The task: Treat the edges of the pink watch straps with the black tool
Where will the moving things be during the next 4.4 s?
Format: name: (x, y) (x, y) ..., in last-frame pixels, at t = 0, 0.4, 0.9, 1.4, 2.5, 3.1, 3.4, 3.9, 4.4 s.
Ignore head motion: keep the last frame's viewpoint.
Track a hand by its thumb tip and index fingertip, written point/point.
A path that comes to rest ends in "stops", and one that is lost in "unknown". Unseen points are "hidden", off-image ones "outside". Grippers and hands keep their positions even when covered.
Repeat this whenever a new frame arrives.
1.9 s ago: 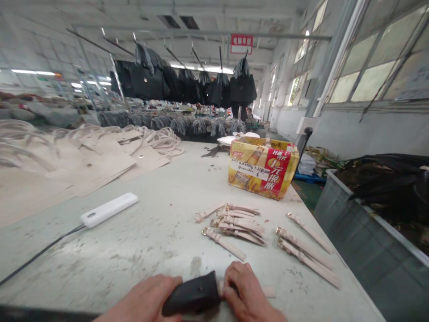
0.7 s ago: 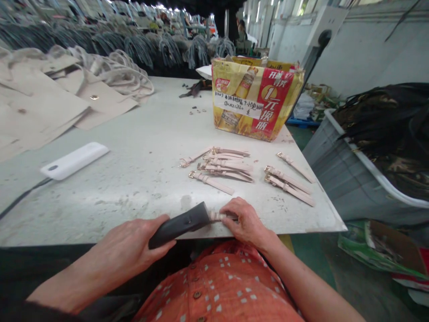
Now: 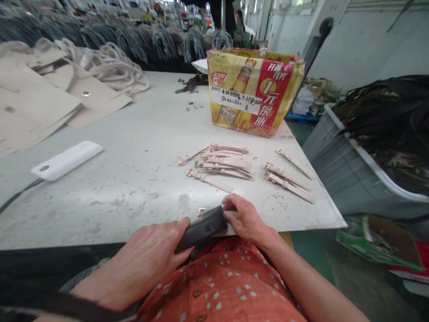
black electric trimmer tool: (201, 229) (198, 230) (171, 225) (183, 217) (174, 235) (194, 226) (182, 231) (177, 222) (162, 221)
pink strap with buckle: (225, 214) (225, 214) (224, 215) (225, 215) (220, 226) (227, 221) (224, 223) (266, 181) (293, 170)
left hand: (184, 246)/(183, 243) (181, 248)/(179, 248) (164, 239)/(158, 240) (173, 230)/(171, 234) (167, 250)/(161, 250) (184, 242)/(185, 241) (174, 243)/(170, 246) (170, 233)/(164, 237) (156, 235)/(147, 240)
right hand: (225, 217)/(220, 210) (225, 218)/(219, 210) (224, 218)/(220, 213) (219, 220)/(219, 215) (223, 229)/(221, 228) (225, 229)/(225, 228) (220, 228)/(218, 226) (260, 184)/(261, 181) (242, 165)/(245, 163)

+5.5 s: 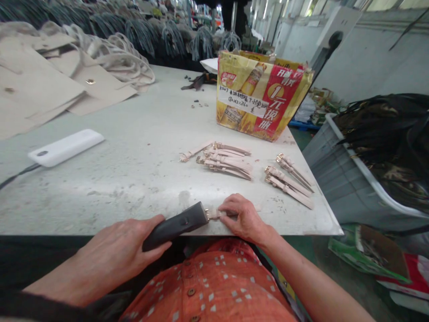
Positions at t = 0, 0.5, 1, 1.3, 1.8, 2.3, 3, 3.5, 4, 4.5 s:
black electric trimmer tool: (176, 226) (186, 221) (187, 218) (188, 219) (187, 219) (190, 219) (191, 216) (191, 214) (190, 218) (206, 209)
pink strap with buckle: (223, 215) (224, 215) (225, 212) (223, 212) (227, 211) (232, 208) (233, 208) (228, 209) (230, 209) (232, 207)
left hand: (165, 240)/(161, 240) (176, 235)/(170, 238) (179, 232)/(171, 236) (177, 233)/(171, 236) (177, 234)/(170, 236) (179, 235)/(173, 236) (182, 229)/(178, 230) (181, 228)/(177, 227) (178, 231)/(173, 234) (194, 222)/(192, 218)
right hand: (218, 218)/(214, 217) (220, 219)/(215, 221) (221, 214)/(216, 213) (216, 214)/(215, 218) (217, 214)/(221, 218) (215, 207)/(218, 210) (220, 205)/(217, 208) (225, 208)/(224, 210) (226, 209)/(224, 211) (229, 207)/(225, 211)

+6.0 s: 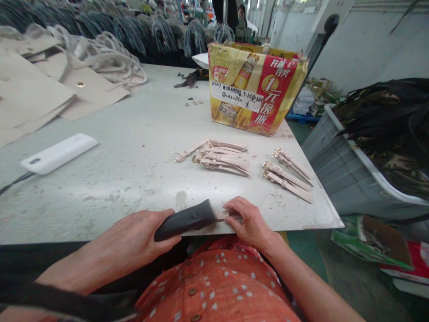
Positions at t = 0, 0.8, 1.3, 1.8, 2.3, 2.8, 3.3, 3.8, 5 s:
black electric trimmer tool: (186, 220) (200, 215) (187, 222) (187, 213) (180, 222) (182, 221) (180, 221) (182, 220) (194, 210)
pink strap with buckle: (229, 215) (232, 214) (230, 216) (227, 215) (219, 214) (217, 213) (214, 215) (218, 213) (227, 217)
left hand: (177, 236)/(174, 237) (186, 231)/(183, 230) (178, 238)/(172, 241) (180, 228)/(175, 229) (174, 238)/(169, 238) (174, 237)/(169, 239) (173, 237)/(167, 239) (175, 237)/(169, 239) (185, 226)/(177, 226)
right hand: (222, 219)/(218, 214) (226, 221)/(222, 214) (224, 220)/(222, 214) (223, 220)/(220, 215) (225, 211)/(225, 219) (219, 212)/(219, 213) (220, 215)/(218, 223) (220, 209)/(217, 212) (223, 216)/(222, 217)

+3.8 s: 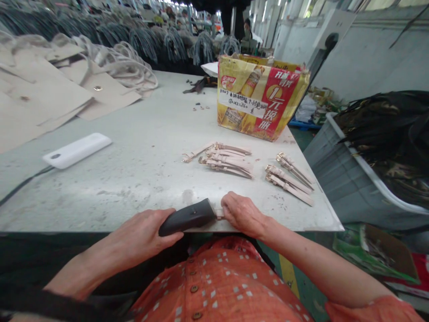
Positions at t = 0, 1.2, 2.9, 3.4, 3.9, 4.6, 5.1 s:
black electric trimmer tool: (188, 217) (199, 209) (165, 209) (171, 213) (177, 213) (185, 213) (184, 202)
pink strap with buckle: (221, 213) (230, 217) (286, 173) hidden hidden hidden hidden
pink strap with buckle: hidden hidden (229, 168) (224, 163) (224, 174) (227, 201) (226, 202)
left hand: (181, 233)/(174, 235) (190, 223)/(182, 223) (162, 219)/(154, 221) (165, 225)/(160, 226) unknown
right hand: (223, 209)/(220, 212) (226, 216)/(225, 217) (283, 170)/(285, 173) (211, 157)/(216, 146) (221, 178)/(219, 181) (225, 199)/(221, 204) (226, 201)/(215, 198)

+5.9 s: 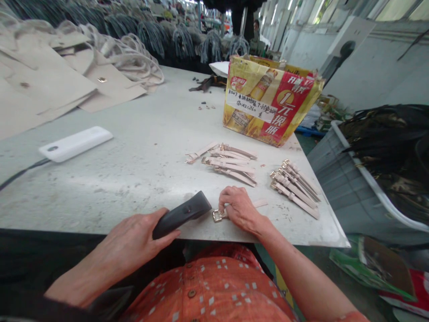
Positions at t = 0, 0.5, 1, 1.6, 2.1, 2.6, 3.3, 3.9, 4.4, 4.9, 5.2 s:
black electric trimmer tool: (182, 214) (181, 217) (185, 221) (194, 219) (196, 215) (196, 214) (200, 216) (200, 210) (199, 209) (203, 209) (197, 209)
left hand: (176, 227)/(166, 230) (174, 233)/(165, 234) (177, 236)/(168, 238) (184, 234)/(179, 238) (186, 230)/(179, 233) (186, 226)/(180, 228) (188, 229)/(184, 228) (192, 223)/(186, 223) (193, 222)/(187, 220) (195, 221)/(189, 220) (189, 221)/(183, 220)
right hand: (227, 209)/(220, 215) (221, 213)/(222, 216) (217, 212)/(220, 217) (226, 214)/(212, 212) (222, 214)/(215, 213) (224, 213)/(218, 211) (229, 208)/(223, 209) (239, 210)/(221, 195) (238, 210)/(223, 200) (232, 212)/(226, 209) (229, 214)/(225, 210)

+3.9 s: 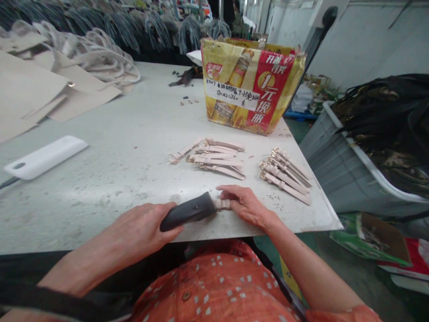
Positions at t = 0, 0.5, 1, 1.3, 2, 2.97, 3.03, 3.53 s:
black electric trimmer tool: (188, 211) (187, 210) (191, 210) (184, 211) (188, 210) (199, 207) (197, 208) (206, 206)
left hand: (179, 226)/(175, 226) (180, 224)/(176, 222) (182, 224)/(178, 222) (175, 224)/(171, 223) (180, 223)/(176, 224) (188, 220)/(182, 222) (186, 221)/(180, 222) (189, 222)/(190, 213)
right hand: (230, 205)/(210, 193) (229, 205)/(213, 198) (223, 209)/(216, 206) (221, 210)/(215, 207) (224, 206)/(212, 205) (225, 214)/(218, 198) (225, 214)/(217, 197) (228, 216)/(215, 192)

